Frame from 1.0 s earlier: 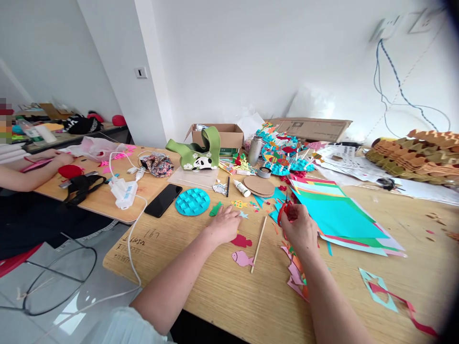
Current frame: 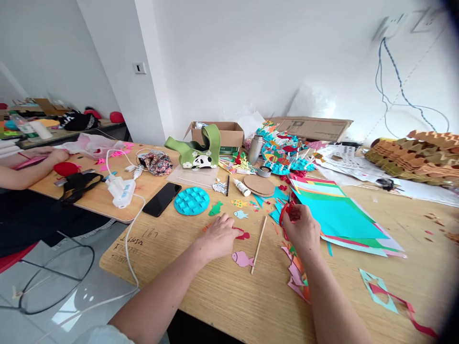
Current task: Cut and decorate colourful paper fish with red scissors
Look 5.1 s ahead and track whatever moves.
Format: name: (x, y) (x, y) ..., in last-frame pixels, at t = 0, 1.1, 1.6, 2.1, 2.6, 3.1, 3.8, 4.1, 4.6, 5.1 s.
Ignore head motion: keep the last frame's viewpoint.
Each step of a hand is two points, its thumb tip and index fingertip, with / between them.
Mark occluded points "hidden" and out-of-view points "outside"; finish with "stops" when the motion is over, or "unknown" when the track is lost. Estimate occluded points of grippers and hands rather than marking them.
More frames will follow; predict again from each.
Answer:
red scissors: (285, 211) (285, 211) (285, 210) (283, 211) (285, 211) (285, 211) (262, 228) (263, 229) (283, 216) (282, 217)
left hand: (233, 236)/(243, 234) (229, 231)/(240, 233) (228, 227)/(241, 223) (242, 230)/(249, 222) (242, 244)/(244, 239) (241, 240)/(248, 231) (240, 253)/(245, 223) (238, 245)/(242, 220) (236, 225)/(240, 213) (240, 247)/(246, 252)
right hand: (283, 211)/(289, 210) (283, 211)/(288, 211) (283, 212)/(288, 210) (281, 212)/(286, 211) (283, 212)/(287, 211) (282, 212)/(286, 210) (263, 229)/(267, 230) (263, 234)/(268, 230) (281, 213)/(283, 214) (274, 217)/(279, 214)

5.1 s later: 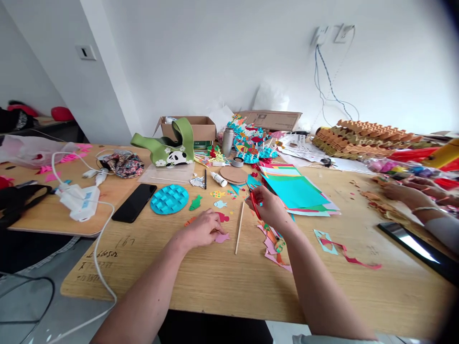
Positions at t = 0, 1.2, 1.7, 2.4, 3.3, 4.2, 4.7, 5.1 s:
red scissors: (254, 200) (276, 253) (280, 253) (276, 251) (285, 253) (273, 250) (273, 251) (276, 253)
left hand: (221, 234)/(227, 238) (205, 209)/(215, 204) (205, 210)/(217, 205) (206, 211)/(217, 206) (205, 209)/(215, 204) (198, 206)/(208, 201) stops
right hand: (248, 201)/(252, 198) (273, 252)/(281, 255) (281, 250)/(286, 251) (275, 249)/(281, 251) (283, 250)/(289, 252) (273, 248)/(280, 250) (275, 249)/(280, 252) (277, 249)/(281, 253)

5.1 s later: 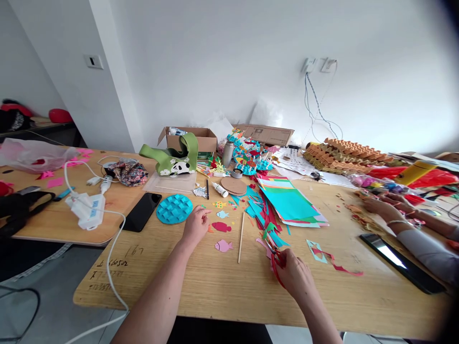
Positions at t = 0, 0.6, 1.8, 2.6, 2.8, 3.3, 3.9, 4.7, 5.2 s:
red scissors: (275, 261) (284, 259) (333, 253) (321, 239) (288, 237) (278, 234) (212, 191) (243, 233) (234, 221)
red paper offcut: (334, 263) (334, 263) (320, 252) (301, 243) (276, 240) (262, 238) (229, 232) (209, 212) (215, 215)
left hand: (204, 217)/(212, 212) (233, 236)/(240, 236) (261, 249)/(274, 248) (282, 255)/(277, 245) (274, 244)/(267, 240) (259, 238)/(253, 242) (228, 237)/(224, 236) (216, 213)/(213, 212) (223, 219)/(222, 221)
right hand: (276, 257)/(280, 262) (279, 256)/(285, 260) (333, 253)/(335, 252) (306, 234)/(314, 234) (282, 232)/(287, 233) (271, 229)/(276, 230) (200, 192)/(211, 187) (249, 232)/(247, 232) (225, 218)/(231, 216)

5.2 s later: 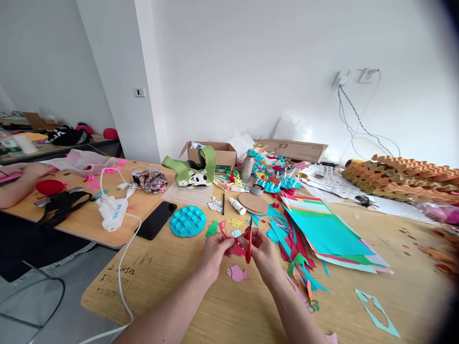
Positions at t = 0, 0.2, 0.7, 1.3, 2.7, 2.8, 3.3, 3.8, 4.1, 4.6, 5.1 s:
red scissors: (250, 243) (249, 244) (251, 248) (246, 266) stops
right hand: (239, 237)/(246, 236) (240, 241)/(247, 239) (240, 237)/(243, 246) (235, 251)/(238, 268) (233, 253)/(237, 270) stops

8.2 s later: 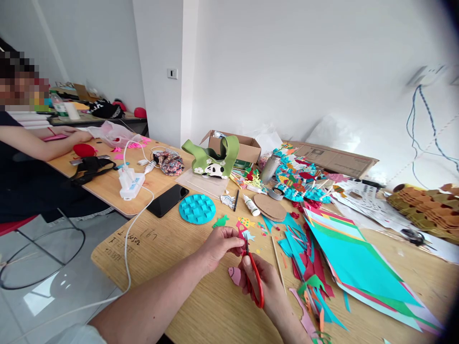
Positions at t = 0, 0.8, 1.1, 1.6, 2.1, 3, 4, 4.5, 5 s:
red paper offcut: (242, 230) (244, 230) (244, 230) (245, 233) (246, 232) (249, 236) (253, 242) (255, 244) (254, 246)

